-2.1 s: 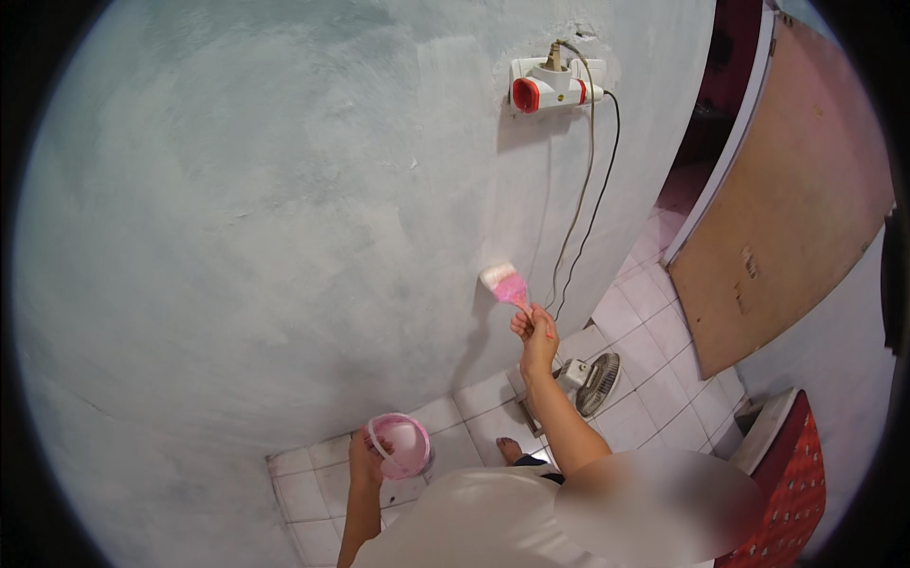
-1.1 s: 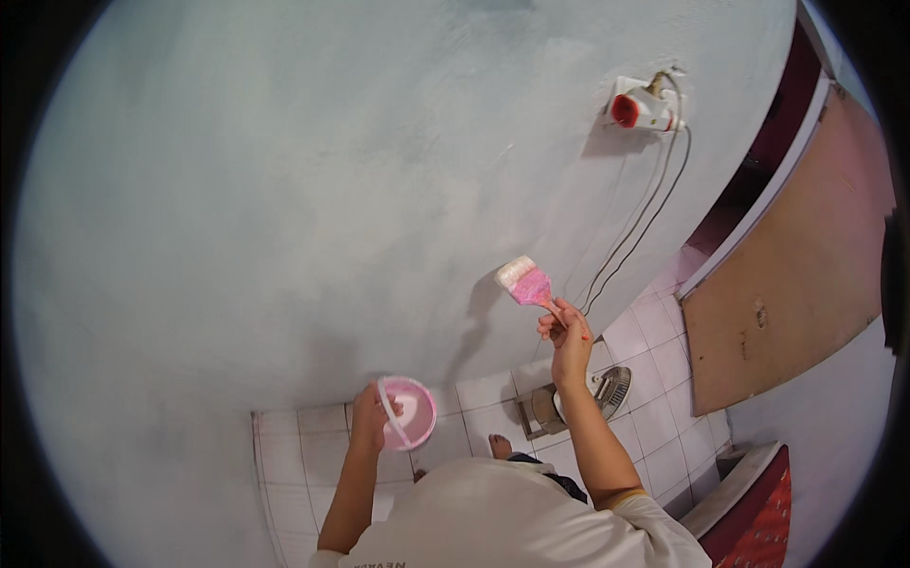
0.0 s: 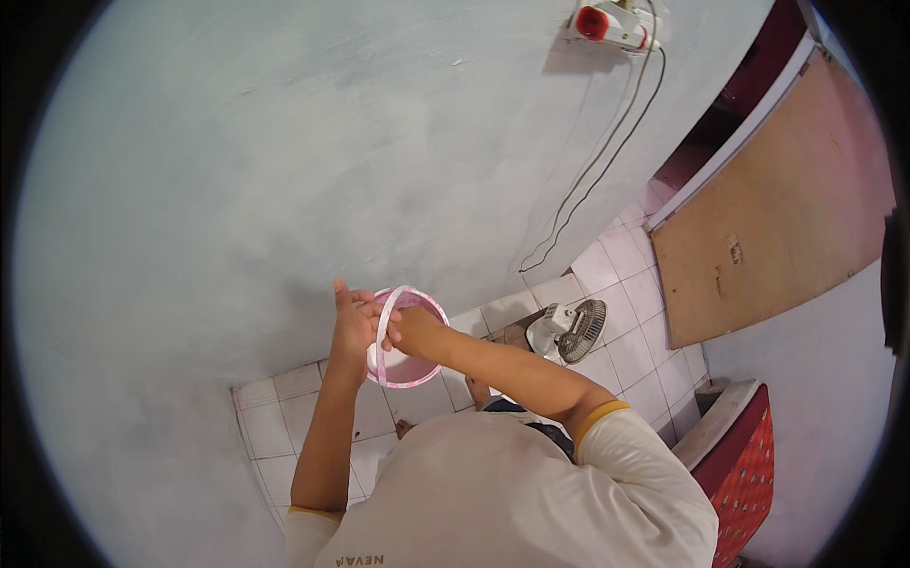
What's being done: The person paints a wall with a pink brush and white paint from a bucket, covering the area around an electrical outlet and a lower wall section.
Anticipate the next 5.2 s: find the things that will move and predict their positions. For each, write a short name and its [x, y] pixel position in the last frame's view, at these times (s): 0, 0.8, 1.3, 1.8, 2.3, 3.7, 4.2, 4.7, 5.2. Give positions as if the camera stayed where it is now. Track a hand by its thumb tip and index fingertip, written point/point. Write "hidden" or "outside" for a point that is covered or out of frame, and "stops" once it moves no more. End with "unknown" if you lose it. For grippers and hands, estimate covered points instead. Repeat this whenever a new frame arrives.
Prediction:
pink paintbrush: [411, 320] [424, 317] [420, 329] [443, 290] [512, 72] [474, 191] [508, 67] [522, 89] [584, 17]
small pink paint bucket: [404, 337] [401, 331] [394, 335] [381, 339] [378, 354] [358, 379] [359, 379] [363, 382] [366, 381]
left hand: [335, 277]/[374, 295] [329, 283]/[371, 295] [324, 290]/[366, 298] [306, 300]/[346, 301] [305, 320]/[345, 325] [305, 356]/[332, 361] stops
right hand: [394, 339]/[393, 346] [471, 311]/[462, 312] [472, 333]/[458, 329] [500, 317]/[482, 308] [558, 145]/[540, 130] [502, 238]/[494, 231] [580, 68]/[556, 80] [569, 147]/[548, 140] [628, 96]/[598, 79]

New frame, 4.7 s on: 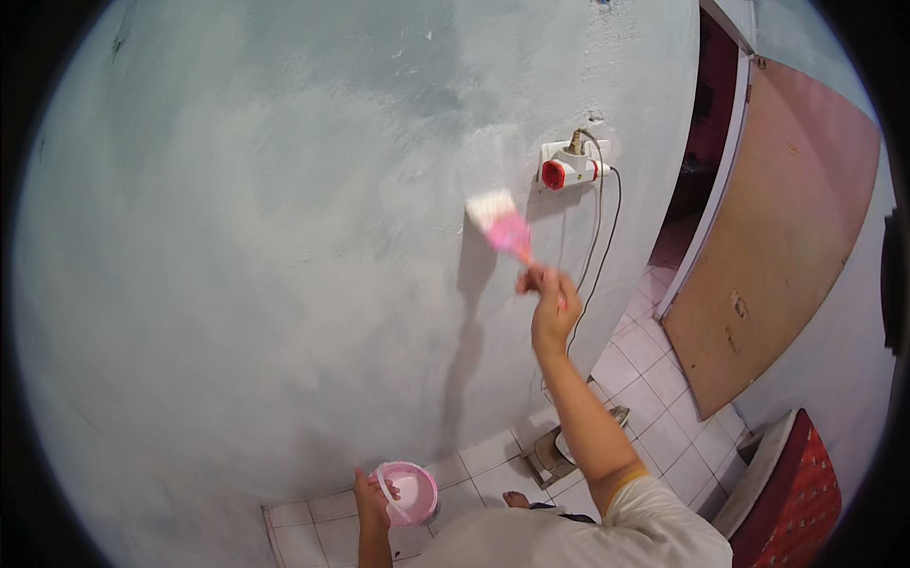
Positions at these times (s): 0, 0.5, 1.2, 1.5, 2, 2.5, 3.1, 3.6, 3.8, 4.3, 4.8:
pink paintbrush: [509, 234] [540, 168] [481, 281] [442, 209] [461, 340] [437, 281] [427, 339] [398, 231] [415, 309] [380, 196] [408, 294]
small pink paint bucket: [404, 493] [407, 491] [403, 499] [396, 503] [375, 515] [383, 508] [383, 511] [364, 508] stops
left hand: [354, 469]/[383, 476] [354, 468]/[378, 477] [356, 479]/[379, 482] [348, 482]/[372, 488] [333, 490]/[356, 498] [329, 490]/[354, 495] [338, 482]/[361, 494] [327, 482]/[349, 492] stops
right hand: [550, 272]/[535, 270] [582, 222]/[559, 215] [524, 322]/[508, 314] [481, 263]/[468, 249] [481, 373]/[471, 377] [473, 326]/[457, 330] [455, 371]/[444, 375] [425, 282]/[411, 289] [442, 350]/[428, 354] [406, 278]/[412, 237] [422, 355]/[423, 320]

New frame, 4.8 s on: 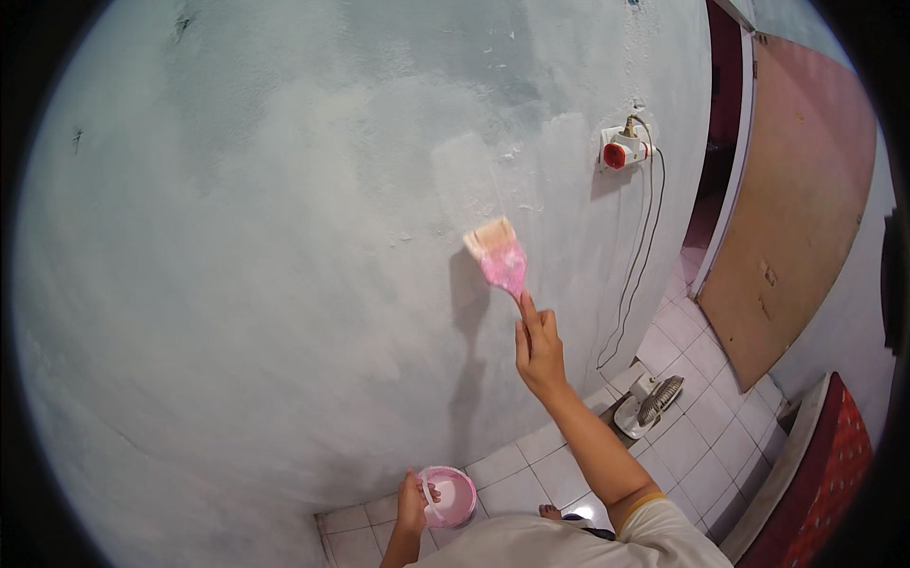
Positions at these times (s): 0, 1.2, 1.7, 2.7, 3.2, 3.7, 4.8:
pink paintbrush: [505, 267] [498, 217] [528, 301] [549, 336] [561, 138] [551, 331] [541, 266]
right hand: [519, 323]/[523, 288] [514, 280]/[518, 242] [543, 350]/[548, 320] [562, 354]/[562, 346] [602, 163]/[597, 155] [565, 364]/[567, 352] [558, 311]/[559, 289]

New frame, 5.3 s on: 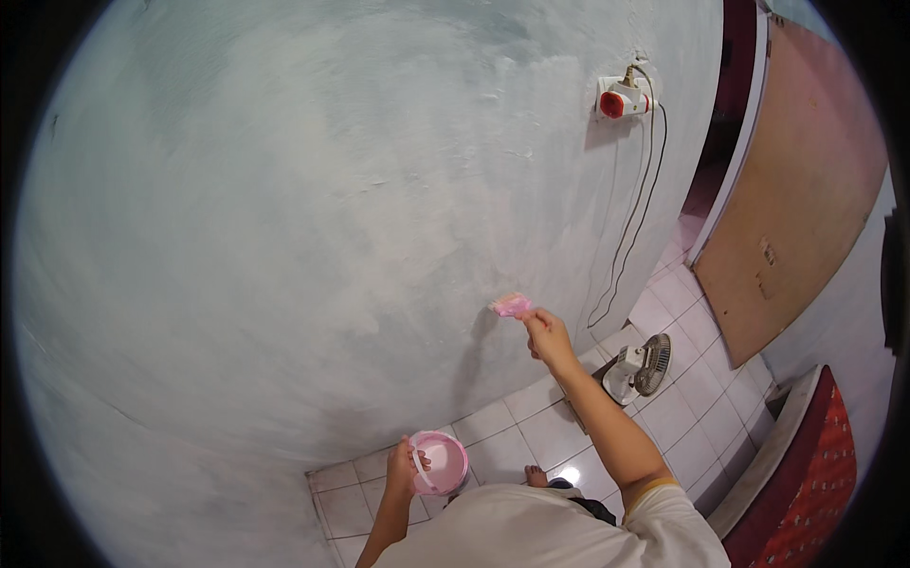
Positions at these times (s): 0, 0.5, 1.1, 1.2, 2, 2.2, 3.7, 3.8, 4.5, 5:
pink paintbrush: [516, 307] [460, 145] [493, 264] [495, 296] [440, 69] [449, 155] hidden hidden [454, 420] [464, 420]
small pink paint bucket: [435, 463] [424, 463] [414, 464] [415, 465] [418, 464] [417, 465] [430, 430] [432, 430] [430, 429] [437, 423]
left hand: [403, 437]/[412, 447] [393, 441]/[403, 450] [383, 441]/[394, 450] [383, 442]/[393, 451] [386, 443]/[399, 451] [385, 443]/[397, 450] [384, 390]/[414, 409] [387, 390]/[419, 410] [379, 391]/[413, 409] [383, 386]/[414, 403]
right hand: [526, 315]/[518, 315] [501, 112]/[489, 123] [510, 307]/[503, 296] [513, 333]/[506, 322] [495, 133]/[477, 111] [485, 218]/[475, 197] [440, 424]/[442, 423] [437, 429]/[439, 429] [489, 409]/[486, 413] [497, 428]/[493, 427]

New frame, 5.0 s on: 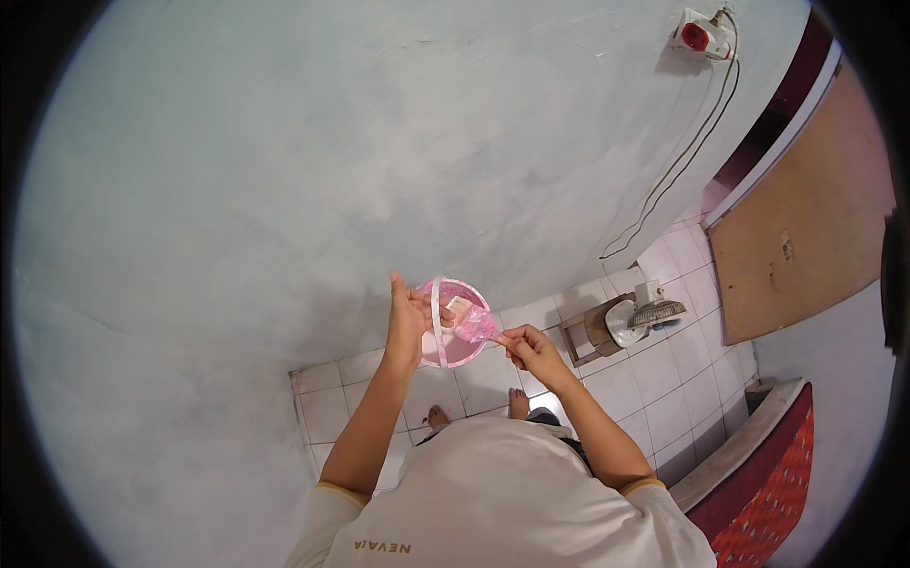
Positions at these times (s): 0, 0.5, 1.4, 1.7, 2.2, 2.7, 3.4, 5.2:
pink paintbrush: [475, 325] [491, 317] [530, 187] [531, 202] [528, 262] [561, 140] [554, 240] [641, 25]
small pink paint bucket: [448, 324] [447, 330] [417, 372] [420, 362] [427, 368] stops
left hand: [393, 275]/[425, 298] [394, 292]/[425, 309] [372, 342]/[393, 356] [373, 339]/[392, 354] [372, 340]/[392, 356] [377, 341]/[397, 356] stops
right hand: [509, 339]/[504, 338] [512, 345]/[513, 341] [549, 217]/[553, 212] [541, 241]/[545, 234] [533, 279]/[538, 279] [586, 168]/[586, 164] [562, 255]/[564, 252] [679, 85]/[664, 65]

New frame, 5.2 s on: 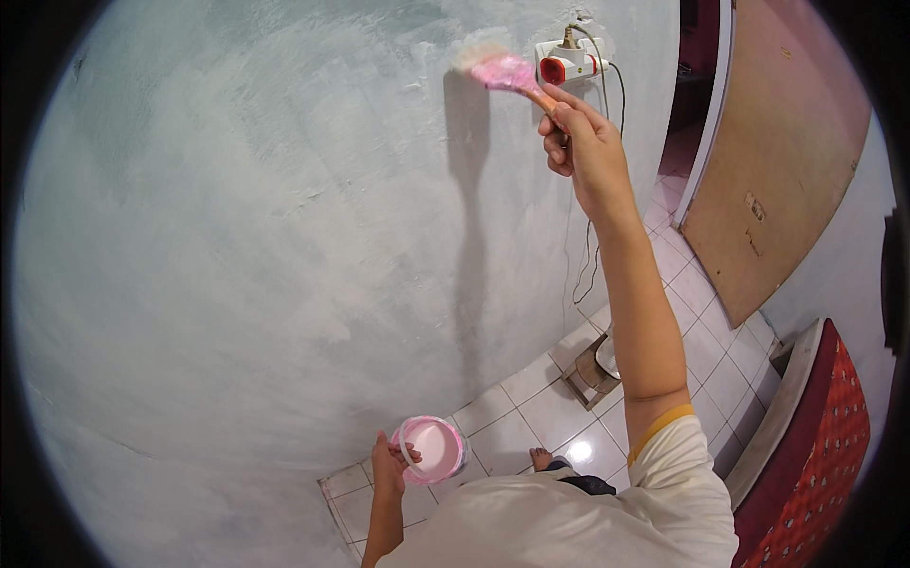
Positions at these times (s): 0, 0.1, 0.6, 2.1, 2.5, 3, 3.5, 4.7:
pink paintbrush: [506, 74] [515, 105] [538, 274] [530, 306] [519, 211] [538, 367] [528, 430] [456, 429]
small pink paint bucket: [429, 450] [434, 448] [431, 449] [441, 445] [454, 437] [446, 443] [466, 457] [441, 445]
left hand: [378, 432]/[399, 444] [380, 430]/[400, 442] [382, 426]/[399, 438] [387, 430]/[404, 443] [403, 425]/[421, 436] [419, 427]/[433, 435] [450, 447]/[462, 448] [389, 407]/[429, 418]
right hand: [558, 116]/[544, 101] [557, 150]/[547, 135] [558, 286]/[552, 285] [542, 313]/[537, 318] [565, 236]/[552, 232] [575, 379]/[567, 378] [561, 433]/[554, 435] [461, 433]/[465, 427]

